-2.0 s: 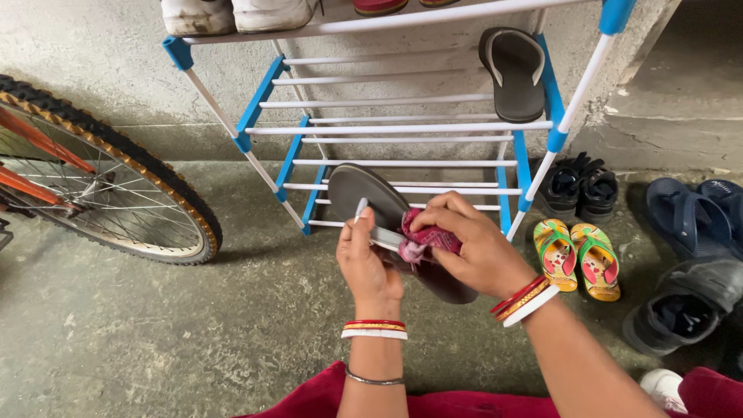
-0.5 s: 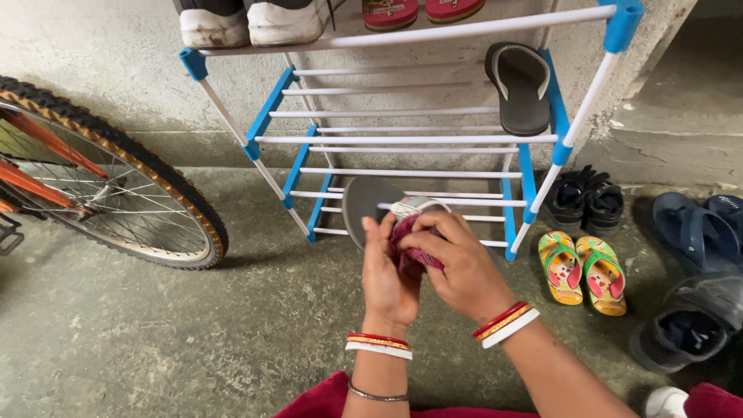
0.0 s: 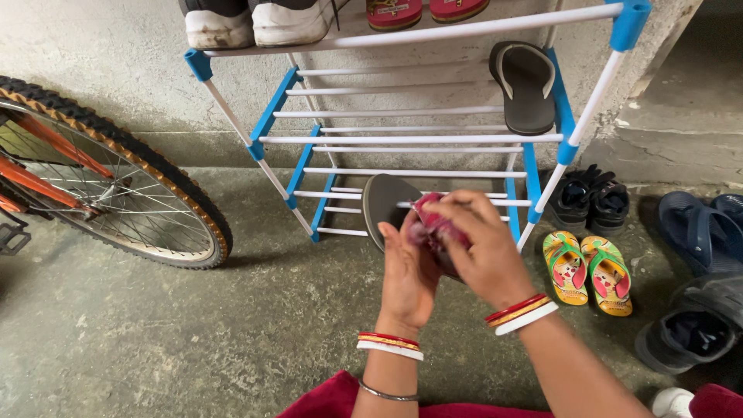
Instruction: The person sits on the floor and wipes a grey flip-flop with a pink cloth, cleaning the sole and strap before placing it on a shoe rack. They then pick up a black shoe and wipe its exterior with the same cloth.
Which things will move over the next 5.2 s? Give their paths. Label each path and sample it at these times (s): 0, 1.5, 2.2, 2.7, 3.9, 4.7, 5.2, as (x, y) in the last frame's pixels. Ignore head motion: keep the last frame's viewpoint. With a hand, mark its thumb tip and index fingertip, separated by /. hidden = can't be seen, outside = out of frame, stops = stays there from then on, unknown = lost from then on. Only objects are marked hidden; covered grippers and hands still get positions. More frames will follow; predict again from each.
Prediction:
grey flip-flop with white straps: (398, 215) (390, 226) (386, 226) (411, 234) (458, 244) (470, 246) (465, 258)
pink cloth: (434, 223) (437, 252) (440, 260) (454, 234) (500, 223) (453, 215) (523, 187)
left hand: (378, 225)/(429, 199) (335, 227)/(370, 196) (334, 226)/(360, 195) (366, 227)/(387, 201) (449, 242)/(424, 221) (429, 259)/(424, 243) (428, 258)/(433, 242)
right hand: (443, 233)/(429, 207) (449, 262)/(425, 254) (455, 271)/(429, 267) (464, 247)/(440, 234) (482, 224)/(507, 206) (460, 248)/(435, 234) (543, 204)/(517, 174)

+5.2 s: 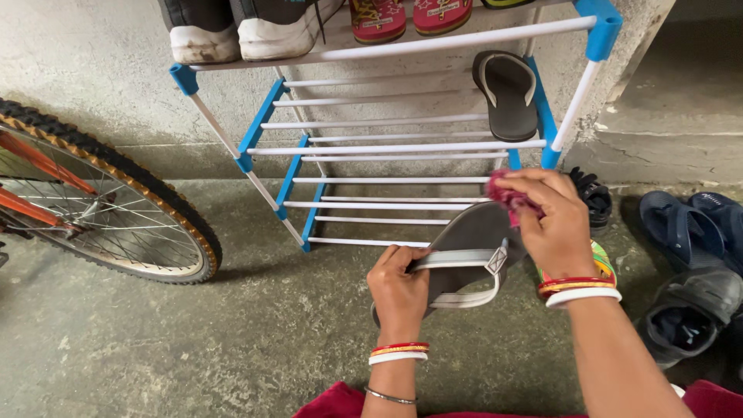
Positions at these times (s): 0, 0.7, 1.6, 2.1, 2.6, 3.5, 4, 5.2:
grey flip-flop with white straps: (455, 265) (435, 255) (445, 266) (436, 259) (437, 257) (428, 244) (433, 242) (423, 244)
pink cloth: (509, 194) (527, 199) (444, 222) (481, 201) (535, 209) (493, 200) (516, 194) (461, 225)
left hand: (420, 265)/(423, 249) (401, 250)/(395, 246) (420, 267)/(428, 250) (415, 264)/(423, 249) (409, 258)/(414, 246) (390, 243)/(382, 248) (390, 242)/(383, 248) (396, 253)/(387, 254)
right hand: (529, 210)/(502, 181) (541, 213)/(511, 191) (467, 242)/(437, 226) (492, 216)/(474, 191) (550, 213)/(526, 193) (497, 216)/(490, 185) (511, 208)/(518, 176) (460, 239)/(448, 209)

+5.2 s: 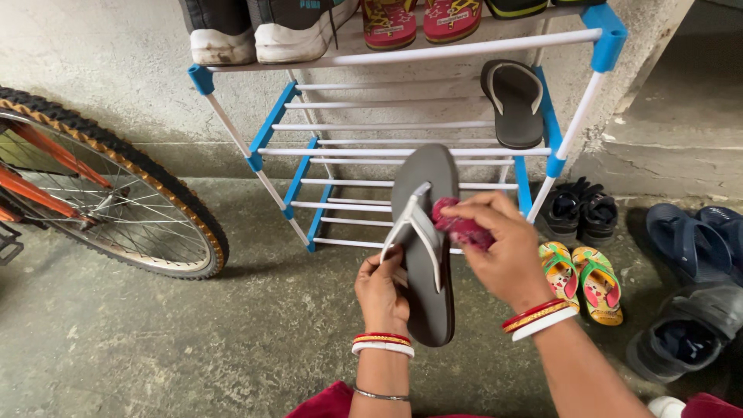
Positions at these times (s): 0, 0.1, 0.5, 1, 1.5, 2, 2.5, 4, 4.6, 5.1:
grey flip-flop with white straps: (424, 244) (416, 241) (427, 239) (398, 234) (383, 222) (437, 212) (429, 215) (459, 255) (451, 242) (418, 238)
pink cloth: (460, 224) (449, 237) (469, 221) (474, 245) (442, 260) (424, 245) (494, 202) (492, 193) (521, 183) (467, 229)
left hand: (397, 252)/(388, 253) (389, 254)/(382, 252) (401, 251)/(393, 254) (379, 251)/(371, 256) (366, 239)/(352, 250) (421, 257)/(409, 245) (409, 248)/(404, 245) (429, 253)/(426, 246) (413, 248)/(408, 245) (392, 251)/(381, 247)
right hand: (458, 238)/(447, 209) (442, 251)/(431, 223) (467, 227)/(468, 200) (467, 244)/(466, 219) (449, 276)/(426, 258) (430, 262)/(415, 233) (498, 215)/(490, 181) (506, 215)/(487, 184) (528, 203)/(524, 170) (474, 242)/(454, 217)

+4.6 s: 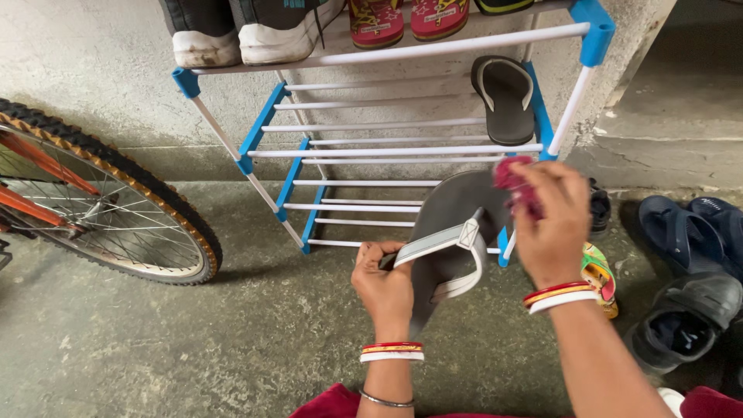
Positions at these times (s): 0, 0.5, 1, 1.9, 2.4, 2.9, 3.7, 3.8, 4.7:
grey flip-flop with white straps: (447, 244) (415, 240) (427, 237) (406, 220) (361, 218) (434, 245) (377, 239) (375, 240) (386, 244)
pink cloth: (517, 183) (463, 231) (474, 206) (416, 252) (458, 249) (467, 224) (428, 252) (433, 246) (466, 257)
left hand: (410, 250)/(404, 247) (389, 253)/(377, 250) (401, 250)/(389, 249) (398, 263)/(380, 248) (354, 258)/(332, 247) (410, 240)/(412, 233) (353, 241)/(362, 238) (347, 242)/(356, 238) (345, 241)/(356, 243)
right hand: (524, 203)/(519, 171) (471, 244)/(450, 219) (478, 229)/(470, 187) (426, 273)/(408, 238) (474, 261)/(450, 251) (467, 234)/(459, 206) (442, 263)/(405, 238) (455, 260)/(416, 239) (473, 267)/(451, 254)

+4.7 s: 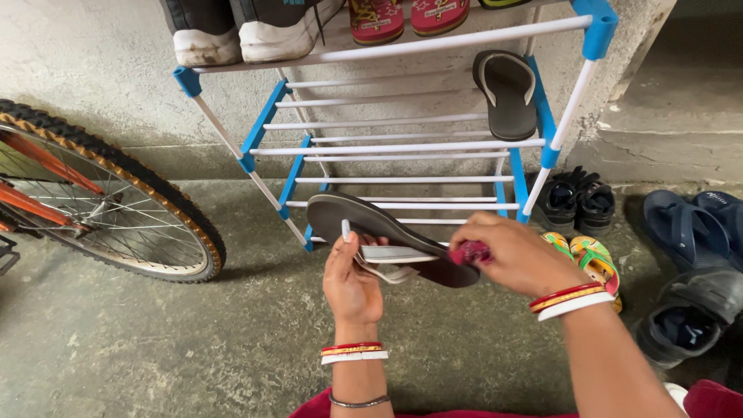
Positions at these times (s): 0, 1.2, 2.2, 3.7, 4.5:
grey flip-flop with white straps: (389, 240) (387, 238) (393, 242) (374, 239) (382, 231)
pink cloth: (469, 252) (445, 228) (473, 215) (480, 220) (454, 237)
left hand: (348, 238)/(358, 240) (331, 238)/(342, 230) (336, 241)/(352, 233) (335, 231)/(353, 236) (365, 227)/(387, 233)
right hand: (476, 262)/(453, 249) (456, 241)/(437, 216) (479, 229)/(467, 199) (474, 224)/(470, 201) (458, 247)/(446, 220)

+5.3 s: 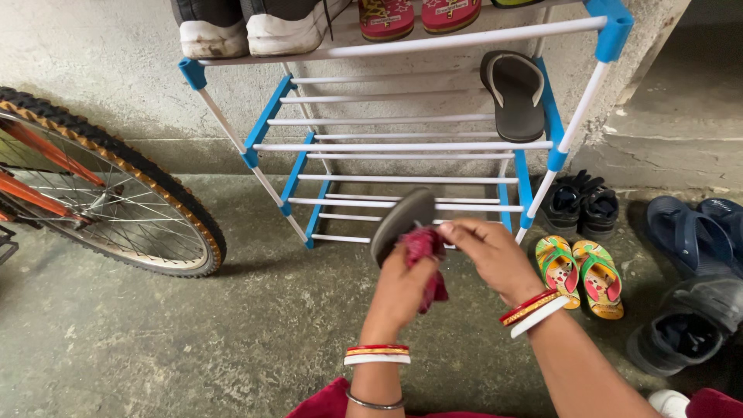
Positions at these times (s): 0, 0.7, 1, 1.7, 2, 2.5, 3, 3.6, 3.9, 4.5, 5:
grey flip-flop with white straps: (406, 226) (457, 246) (454, 257) (458, 249) (455, 254) (496, 209) (468, 208) (462, 199) (483, 205) (452, 198) (495, 172)
pink cloth: (426, 258) (422, 237) (434, 225) (430, 229) (438, 226) (437, 242) (453, 234) (461, 236) (426, 239) (460, 232) (470, 258)
left hand: (429, 262)/(428, 250) (429, 245)/(409, 215) (423, 246)/(419, 210) (418, 255)/(415, 211) (418, 254)/(427, 226) (420, 264)/(428, 240) (434, 256)/(439, 234) (439, 260)/(446, 234) (417, 260)/(419, 240) (441, 252)/(446, 226) (447, 268)/(460, 252)
right hand: (447, 230)/(435, 233) (468, 230)/(464, 237) (453, 239)/(454, 243) (471, 228)/(466, 218) (465, 230)/(464, 220) (534, 189)/(531, 183) (485, 216)/(483, 205) (482, 210)/(479, 199) (509, 198)/(506, 185) (500, 197)/(454, 197) (615, 161)/(522, 146)

